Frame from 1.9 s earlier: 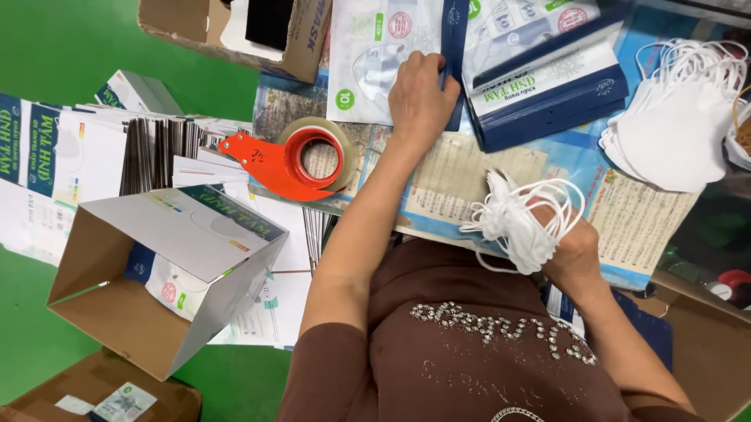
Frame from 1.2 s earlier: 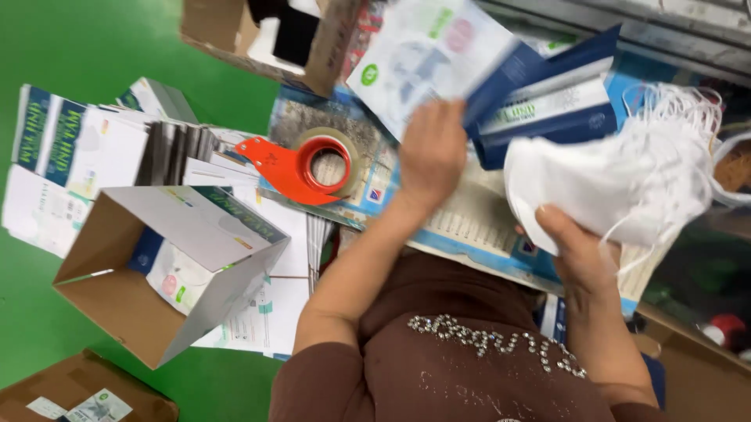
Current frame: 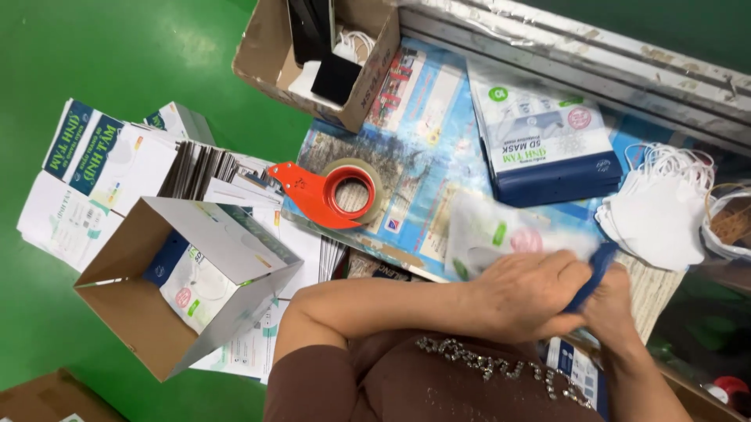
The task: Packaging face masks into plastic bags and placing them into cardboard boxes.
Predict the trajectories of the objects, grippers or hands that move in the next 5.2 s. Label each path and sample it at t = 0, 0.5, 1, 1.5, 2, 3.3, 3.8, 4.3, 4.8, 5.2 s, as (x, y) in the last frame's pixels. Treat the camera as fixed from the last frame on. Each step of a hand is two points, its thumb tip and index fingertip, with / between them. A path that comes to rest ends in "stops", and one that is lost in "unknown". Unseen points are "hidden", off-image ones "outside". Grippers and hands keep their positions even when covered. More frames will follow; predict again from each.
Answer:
white and blue plastic mask bag: (522, 244) (538, 289) (531, 277) (175, 258) (192, 289) stops
stack of white face masks: hidden hidden hidden hidden hidden hidden (549, 252) (531, 276) (539, 294) (654, 260)
left hand: (568, 306)/(575, 281) (576, 286)/(563, 279) (526, 230)/(515, 228) (68, 242)/(73, 248) (159, 255)/(111, 240) (498, 224)/(498, 204) (535, 267)/(541, 232) (507, 297)/(522, 256) (518, 299)/(525, 281) (546, 200)/(557, 191)
right hand: (564, 278)/(566, 270) (561, 288)/(566, 285) (599, 314)/(598, 307) (520, 281)/(523, 285) (487, 277)/(490, 273) unknown

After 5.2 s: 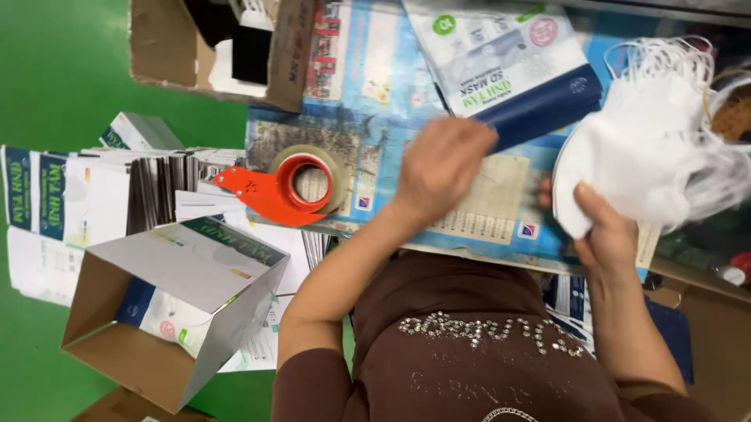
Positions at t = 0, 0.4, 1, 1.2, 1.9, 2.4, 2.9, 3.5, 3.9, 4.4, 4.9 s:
stack of white face masks: (622, 176) (605, 183) (585, 186) (588, 188) (608, 161) (595, 128) (573, 204) hidden hidden hidden hidden
white and blue plastic mask bag: (505, 64) (505, 64) (508, 71) (505, 70) (511, 49) (519, 39) (510, 85) (517, 135) (480, 187) (526, 228) (499, 210)
left hand: (488, 149)/(496, 137) (520, 119)/(518, 116) (531, 127)/(527, 126) (530, 123)/(530, 121) (524, 107)/(521, 106) (514, 110)/(506, 111) (555, 169)/(543, 139) (539, 213)/(544, 189) (558, 238)/(559, 187) (535, 199)/(573, 174) (536, 193)/(535, 189)
right hand: (560, 203)/(559, 176) (560, 188)/(555, 171) (546, 189)/(538, 174) (548, 191)/(544, 173) (562, 179)/(576, 144) (544, 147)/(554, 121) (564, 184)/(597, 141) (536, 179)/(547, 152) (548, 193)/(547, 187) (563, 200)/(561, 187) (533, 189)/(559, 167)

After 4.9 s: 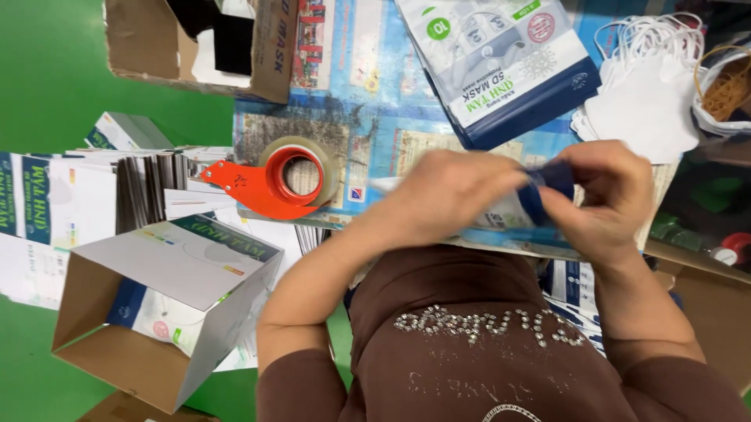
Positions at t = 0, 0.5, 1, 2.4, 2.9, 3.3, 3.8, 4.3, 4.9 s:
white and blue plastic mask bag: (487, 202) (492, 202) (661, 167) (170, 267) stops
white printed cardboard box: (164, 307) (164, 307) (164, 307) (190, 286) (229, 299) (216, 323) (238, 261) (261, 256) (235, 297)
orange tape dispenser: (276, 181) (276, 181) (276, 181) (276, 181) (276, 181) (276, 181) (306, 162) (214, 284) (238, 285)
left hand: (524, 184)/(523, 179) (517, 174)/(512, 168) (545, 189)/(533, 186) (154, 292)/(138, 300) (256, 317)/(219, 310) (137, 356)/(125, 346) (190, 257)/(192, 282) (214, 274)/(206, 271) (173, 303)/(185, 295)
right hand: (522, 178)/(547, 153) (524, 192)/(533, 172) (539, 207)/(542, 204) (312, 357)/(261, 369) (261, 311)/(219, 293) (297, 339)/(226, 314) (327, 205)/(321, 165) (237, 280)/(235, 261) (267, 290)/(256, 264)

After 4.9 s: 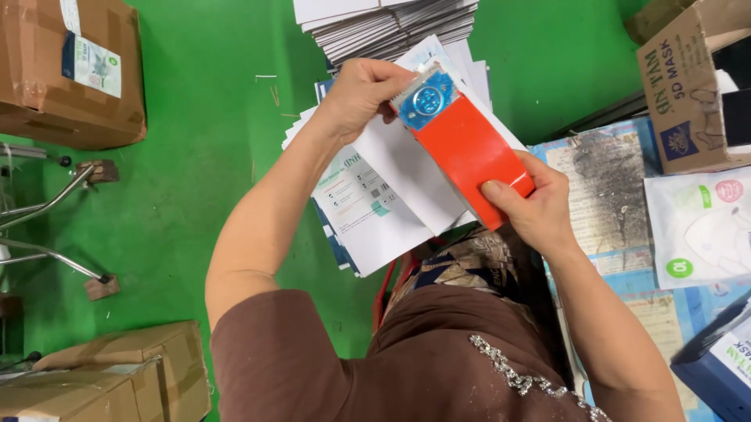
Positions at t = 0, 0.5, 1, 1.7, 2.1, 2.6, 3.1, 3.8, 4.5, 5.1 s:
white printed cardboard box: (428, 141) (423, 136) (423, 127) (269, 35) hidden hidden hidden hidden hidden hidden
orange tape dispenser: (464, 147) (466, 158) (540, 239) (570, 129) (613, 171) stops
stack of white face masks: hidden hidden hidden hidden hidden outside (692, 364) (643, 393) (640, 367) (593, 316)
left hand: (411, 79)/(418, 87) (384, 80)/(381, 86) (404, 94)/(388, 99) (299, 66)/(317, 61) outside outside (665, 369)/(683, 353) (640, 397)/(677, 404) (628, 379)/(655, 378) (572, 320)/(597, 325)
right hand: (486, 186)/(494, 157) (469, 162)/(485, 134) (550, 249)/(555, 216) (523, 175)/(571, 128) outside outside (660, 388)/(716, 392) (639, 389)/(693, 394) outside outside

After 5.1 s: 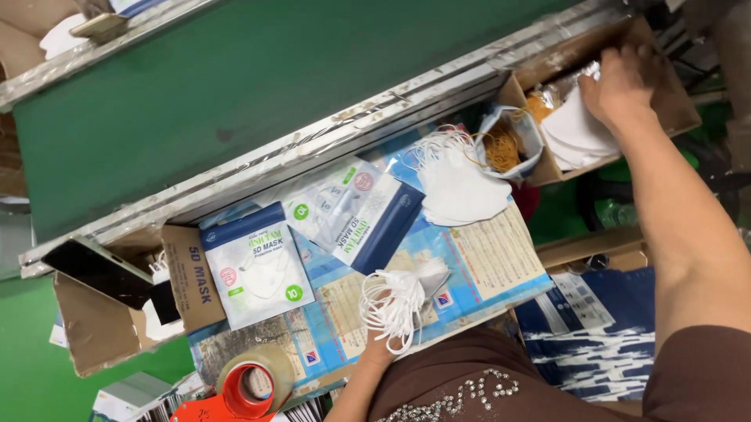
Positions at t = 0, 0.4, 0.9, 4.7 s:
shiny foil packet: (583, 76) (587, 93) (583, 102) hidden
left hand: (409, 316)/(408, 297) (417, 315)/(416, 296) (411, 315)/(411, 297) (423, 278)/(419, 260)
right hand: (580, 76)/(609, 51) (580, 104)/(621, 65) (580, 119)/(594, 111) outside

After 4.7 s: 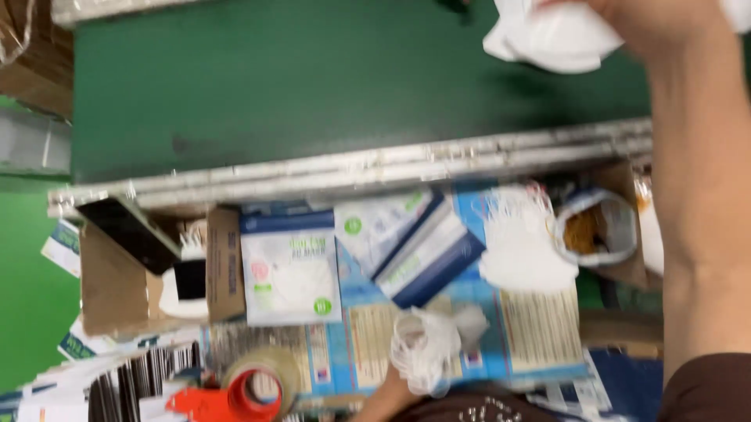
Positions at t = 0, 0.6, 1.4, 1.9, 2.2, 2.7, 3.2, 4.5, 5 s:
stack of white face masks: (434, 342) (457, 375) (521, 292) (507, 300) (458, 281) (473, 377) hidden hidden hidden
white and blue plastic mask bag: (399, 240) (399, 240) (414, 235) (417, 239) (411, 245) (419, 315) (457, 363) (437, 362) (289, 269)
left hand: (462, 332)/(463, 313) (452, 378)/(455, 358) (439, 279)/(430, 267) (442, 278)/(440, 275) (427, 291)/(424, 287) (465, 369)/(450, 353) outside/(502, 384) (411, 344)/(395, 318) (279, 260)/(267, 245)
right hand: (529, 49)/(516, 32) (460, 367)/(452, 322) (488, 305)/(481, 288) (482, 316)/(481, 301) (444, 300)/(440, 284) (459, 344)/(460, 315) (494, 375)/(488, 366) (507, 342)/(504, 338) (432, 100)/(454, 86)

